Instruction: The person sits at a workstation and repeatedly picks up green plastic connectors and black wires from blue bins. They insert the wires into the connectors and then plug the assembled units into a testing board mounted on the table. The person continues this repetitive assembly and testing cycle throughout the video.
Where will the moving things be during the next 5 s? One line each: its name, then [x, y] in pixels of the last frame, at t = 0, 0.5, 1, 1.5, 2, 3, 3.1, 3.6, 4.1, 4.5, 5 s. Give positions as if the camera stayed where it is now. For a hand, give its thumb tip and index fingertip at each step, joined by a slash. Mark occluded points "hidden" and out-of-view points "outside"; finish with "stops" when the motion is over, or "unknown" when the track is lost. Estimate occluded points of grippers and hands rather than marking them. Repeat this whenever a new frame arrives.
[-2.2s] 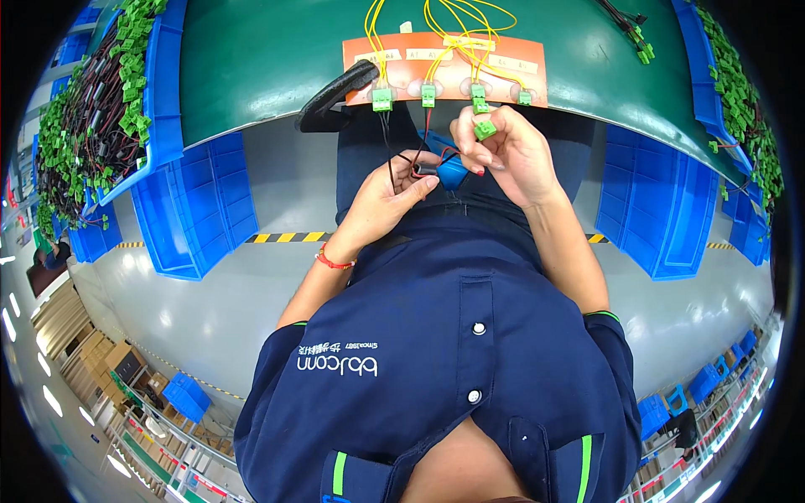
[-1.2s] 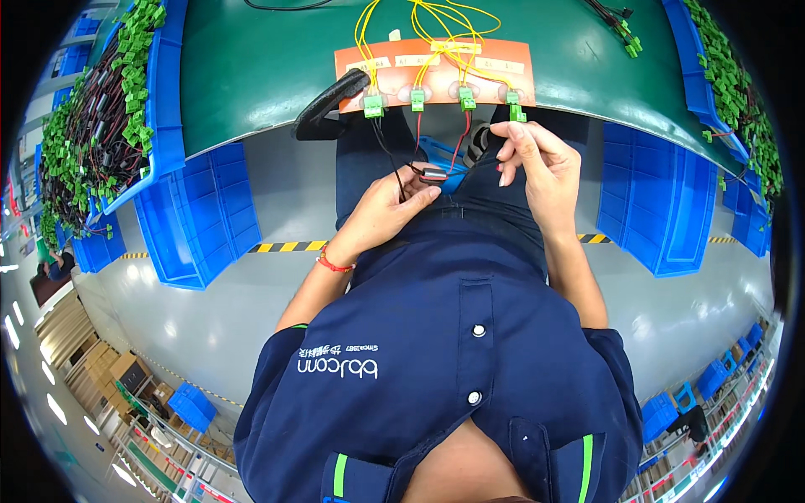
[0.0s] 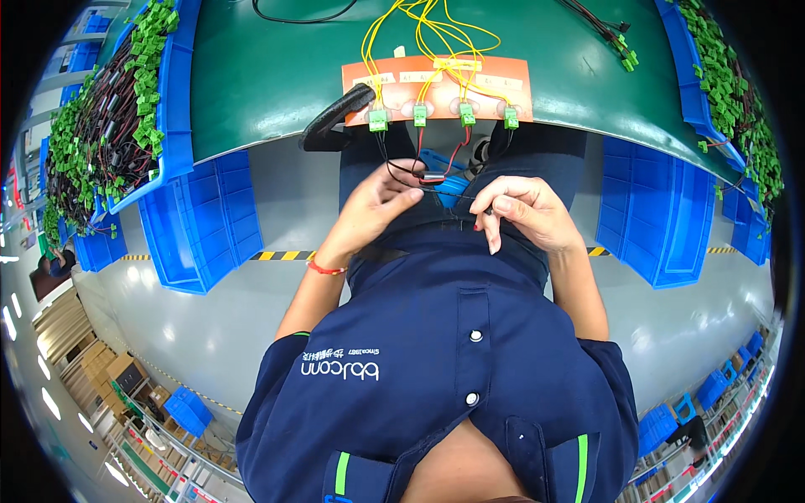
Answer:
wire harness with green connectors: [431, 179] [436, 178] [432, 212] [391, 163] [419, 179] [417, 166] [414, 166] [401, 173] [409, 178] [426, 178] [427, 183]
wire harness with green connectors: hidden hidden hidden hidden hidden [745, 178] [739, 168] [758, 191] [735, 221] [752, 180] hidden
left hand: [420, 192]/[424, 170] [414, 128]/[439, 133] [406, 155]/[423, 176] [421, 169]/[439, 182] [453, 179]/[466, 191] [446, 162]/[461, 179] [443, 161]/[460, 177] [430, 166]/[448, 181] [441, 172]/[461, 192] [456, 172]/[473, 193] [462, 177]/[485, 192]
right hand: [501, 200]/[476, 208] [527, 163]/[511, 165] [488, 161]/[479, 188] [626, 488]/[612, 479] [613, 489]/[614, 476] unknown

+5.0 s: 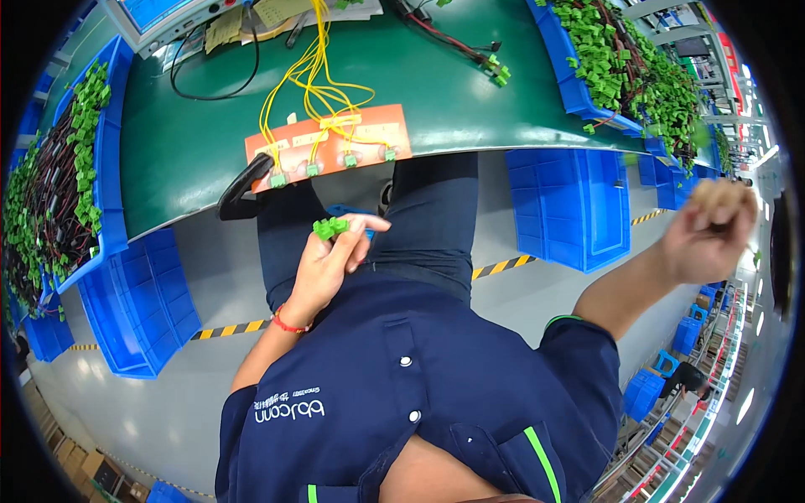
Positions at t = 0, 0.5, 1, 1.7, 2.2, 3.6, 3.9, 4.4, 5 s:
wire harness with green connectors: [331, 231] [332, 224] [297, 240] [229, 275] [243, 266] [303, 268] [372, 256] [345, 248] [313, 270]
wire harness with green connectors: [714, 224] [412, 233] [352, 219] [309, 259] [317, 255] [354, 230] [326, 233] [365, 224] [340, 229]
left hand: [359, 220]/[384, 229] [357, 209]/[390, 212] [314, 237]/[300, 223] [253, 281]/[266, 234] [261, 255]/[295, 234] [320, 230]/[331, 219] [392, 244]/[395, 228] [373, 230]/[376, 228] [339, 242]/[340, 236]
right hand: [747, 217]/[742, 195] [423, 238]/[406, 251] [375, 206]/[360, 190] [321, 188]/[315, 220] [325, 180]/[330, 208] [422, 238]/[425, 229] [412, 223]/[413, 210] [419, 189]/[392, 185] [360, 182]/[336, 183]

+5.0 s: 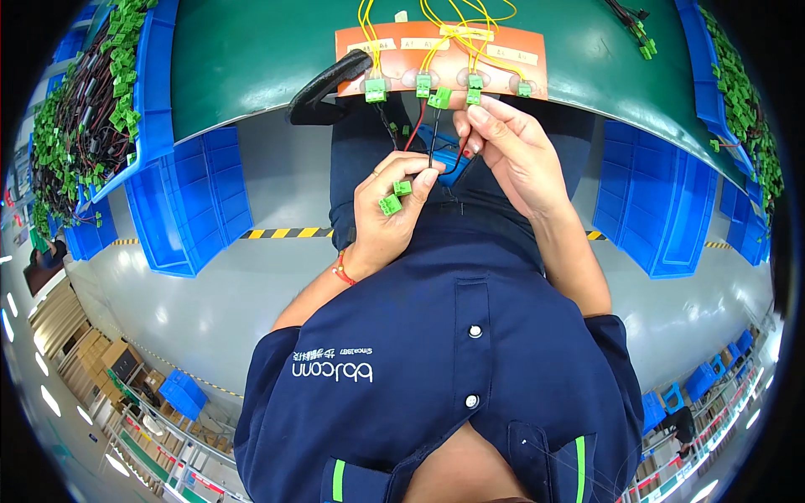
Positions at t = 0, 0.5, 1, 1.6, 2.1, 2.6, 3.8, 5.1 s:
wire harness with green connectors: [395, 199] [406, 202] [403, 205] [400, 177] [392, 167] [355, 121] [392, 168] [386, 165]
wire harness with green connectors: [434, 157] [438, 163] [443, 154] [442, 159] [444, 171] [438, 165] [445, 175] [439, 177]
left hand: [434, 173]/[436, 167] [444, 179]/[448, 171] [435, 169]/[452, 165] [429, 156]/[448, 158] [430, 152]/[449, 168] [385, 98]/[429, 108] [446, 171]/[473, 182] [433, 153]/[461, 173]
right hand: [479, 111]/[446, 104] [483, 103]/[466, 112] [522, 119]/[497, 111] [496, 127]/[480, 114] [577, 161]/[559, 170] [579, 141]/[557, 143] unknown

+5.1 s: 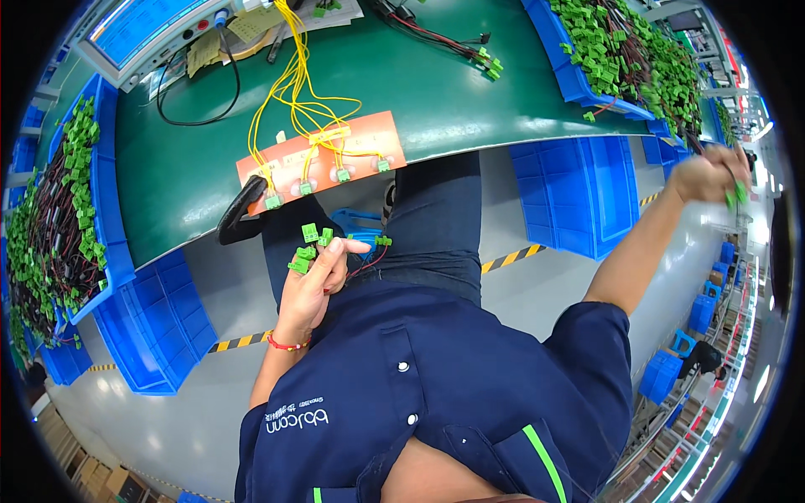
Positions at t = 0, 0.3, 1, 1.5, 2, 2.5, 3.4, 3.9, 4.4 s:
wire harness with green connectors: [302, 260] [303, 262] [301, 263] [303, 262] [308, 261] [306, 261] [317, 258] [290, 275] [242, 278]
wire harness with green connectors: [699, 151] [701, 125] [719, 166] [697, 168] [691, 146] [704, 151] [400, 219] [347, 227] [324, 245]
left hand: [335, 240]/[363, 248] [336, 242]/[364, 251] [332, 239]/[363, 252] [331, 235]/[364, 252] [336, 236]/[369, 254] [333, 236]/[365, 254] [366, 236]/[376, 210] [338, 243]/[328, 222] [261, 239]/[268, 215]
right hand: [730, 152]/[726, 144] [707, 119]/[704, 109] [742, 180]/[744, 166] [725, 173]/[717, 156] [705, 131]/[685, 109] [727, 146]/[716, 118] [410, 211]/[395, 203] [358, 235]/[347, 224] [403, 282]/[365, 292]

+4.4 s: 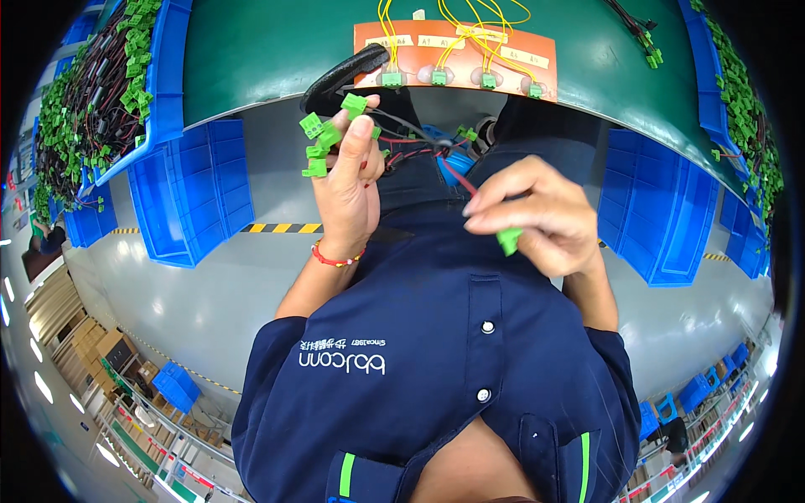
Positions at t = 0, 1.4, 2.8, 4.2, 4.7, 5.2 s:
wire harness with green connectors: [318, 158] [343, 120] [388, 167] [353, 192] [434, 204] [439, 202]
wire harness with green connectors: [440, 148] [419, 145] [438, 169] [423, 196] [450, 167] [445, 159]
left hand: [359, 118]/[373, 95] [400, 109]/[390, 117] [417, 193]/[421, 181] [403, 176]/[420, 178] [461, 207]/[477, 183] [469, 207]/[487, 187]
right hand: [515, 225]/[479, 222] [447, 100]/[425, 100] [545, 129]/[515, 114] [508, 106]/[477, 122] [540, 114]/[505, 136] [538, 103]/[544, 146]

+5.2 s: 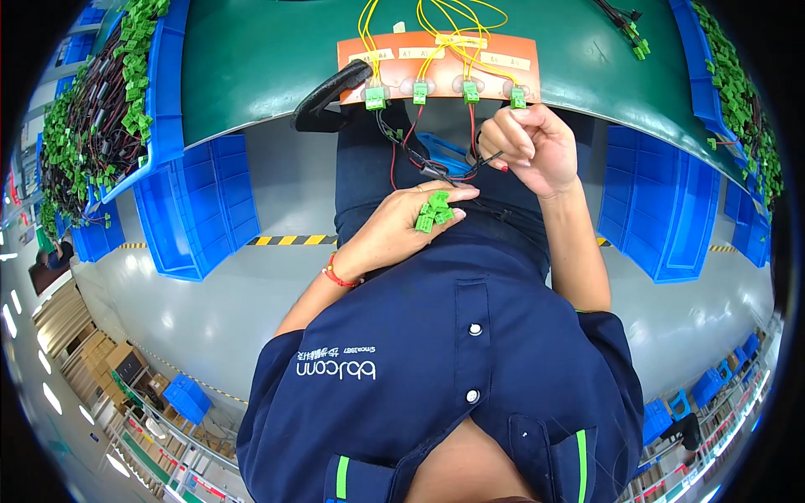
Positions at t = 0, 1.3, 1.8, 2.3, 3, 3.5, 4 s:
wire harness with green connectors: [433, 211] [331, 140] [360, 130] [377, 182] [342, 171] [349, 175] [352, 174]
wire harness with green connectors: [434, 169] [431, 143] [435, 188] [439, 193] hidden hidden hidden
left hand: [462, 215]/[479, 193] [349, 120]/[367, 108] [397, 115]/[418, 135] [419, 188]/[438, 191] [390, 167]/[403, 162] [396, 171]/[410, 167] [399, 168]/[416, 164]
right hand: [523, 107]/[532, 149] [534, 144]/[513, 142] [482, 136]/[458, 167] unknown

